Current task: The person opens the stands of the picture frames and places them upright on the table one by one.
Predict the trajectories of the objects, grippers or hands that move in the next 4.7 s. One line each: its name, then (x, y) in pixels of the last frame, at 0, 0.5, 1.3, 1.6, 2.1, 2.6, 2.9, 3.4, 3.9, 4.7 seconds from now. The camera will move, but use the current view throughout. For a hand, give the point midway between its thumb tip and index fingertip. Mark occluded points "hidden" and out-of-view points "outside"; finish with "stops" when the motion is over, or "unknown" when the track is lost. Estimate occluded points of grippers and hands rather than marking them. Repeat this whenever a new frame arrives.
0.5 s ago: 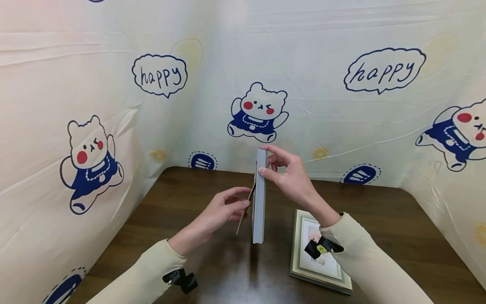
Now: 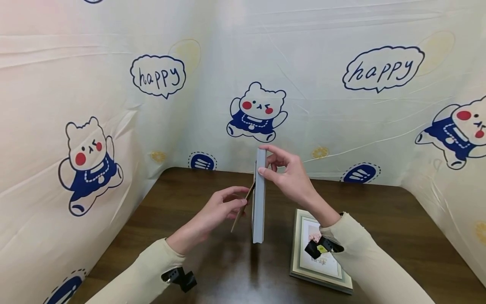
left hand: (239, 195) (238, 196) (231, 197) (232, 196) (231, 194) (232, 195) (233, 197) (228, 191) (236, 208) (257, 230)

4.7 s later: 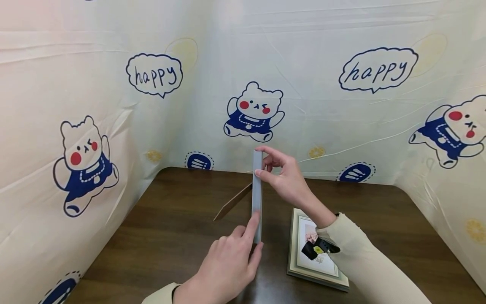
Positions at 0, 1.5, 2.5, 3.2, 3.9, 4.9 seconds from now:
left hand: (255, 229) (256, 227) (256, 221) (253, 219) (251, 218) (245, 215)

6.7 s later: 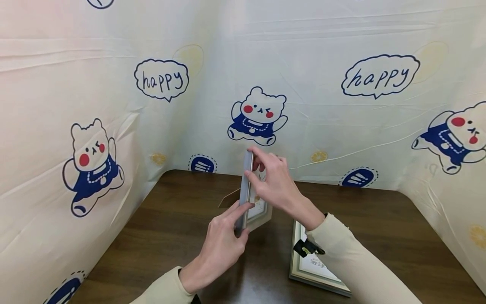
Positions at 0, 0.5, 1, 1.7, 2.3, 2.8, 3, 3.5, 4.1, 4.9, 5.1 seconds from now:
left hand: (245, 218) (245, 218) (245, 218) (240, 215) (238, 215) (236, 214) (234, 214) (230, 213) (227, 215) (219, 215) (218, 215)
right hand: (239, 161) (244, 156) (261, 155) (269, 166) (266, 170) (266, 172) (266, 172) (266, 174) (264, 176) (261, 180) (261, 180)

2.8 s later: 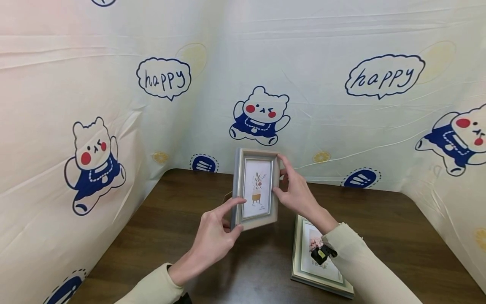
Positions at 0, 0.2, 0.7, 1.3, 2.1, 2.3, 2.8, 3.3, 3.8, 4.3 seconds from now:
beige and silver picture frame with plant print: (255, 188) (255, 188) (254, 189) (253, 190) (249, 192) (249, 192) (246, 193) (242, 194) (238, 195) (235, 195)
left hand: (238, 214) (236, 214) (232, 214) (228, 215) (221, 215) (220, 215) (215, 214) (211, 213) (208, 214) (207, 215)
right hand: (268, 172) (268, 172) (268, 174) (266, 176) (262, 180) (262, 180) (259, 181) (255, 183) (250, 185) (247, 188)

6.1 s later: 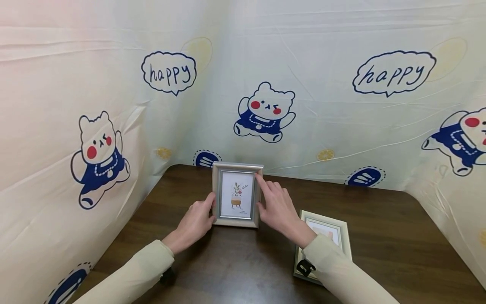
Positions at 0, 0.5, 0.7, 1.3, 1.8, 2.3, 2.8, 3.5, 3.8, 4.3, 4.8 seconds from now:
left hand: (207, 212) (208, 212) (208, 212) (207, 214) (204, 219) (220, 224) (237, 234) (254, 240) (260, 243) (265, 241) (276, 244)
right hand: (249, 189) (249, 191) (250, 191) (254, 196) (255, 199) (261, 205) (270, 218) (278, 227) (281, 230) (287, 235) (292, 238)

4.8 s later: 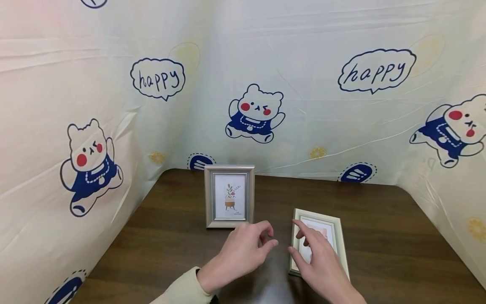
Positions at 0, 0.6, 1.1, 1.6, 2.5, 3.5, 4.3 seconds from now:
left hand: (268, 243) (273, 247) (276, 250) (280, 251) (288, 249) (292, 252) (294, 257)
right hand: (284, 236) (290, 237) (300, 237) (309, 239) (325, 238) (334, 241) (334, 238)

